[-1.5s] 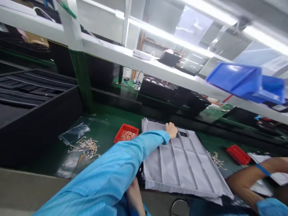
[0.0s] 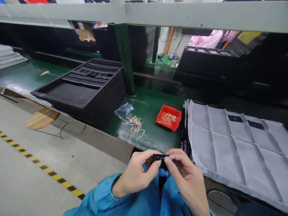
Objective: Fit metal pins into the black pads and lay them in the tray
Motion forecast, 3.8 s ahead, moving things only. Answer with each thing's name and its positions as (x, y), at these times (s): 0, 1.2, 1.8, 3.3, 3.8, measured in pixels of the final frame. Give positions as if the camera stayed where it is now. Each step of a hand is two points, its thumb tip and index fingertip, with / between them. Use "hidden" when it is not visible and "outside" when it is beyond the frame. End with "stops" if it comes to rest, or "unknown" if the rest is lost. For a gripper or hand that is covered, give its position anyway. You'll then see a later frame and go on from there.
black pad with cutouts: (256, 125) (147, 157) (149, 162) (157, 169) (155, 98)
left hand: (161, 161)/(166, 160) (157, 148)/(158, 157) (164, 154)/(164, 163) (165, 182)/(172, 181) (160, 91)/(157, 90)
right hand: (167, 160)/(167, 163) (178, 164)/(182, 150) (180, 166)/(183, 156) (174, 172)/(171, 178) (155, 143)/(152, 143)

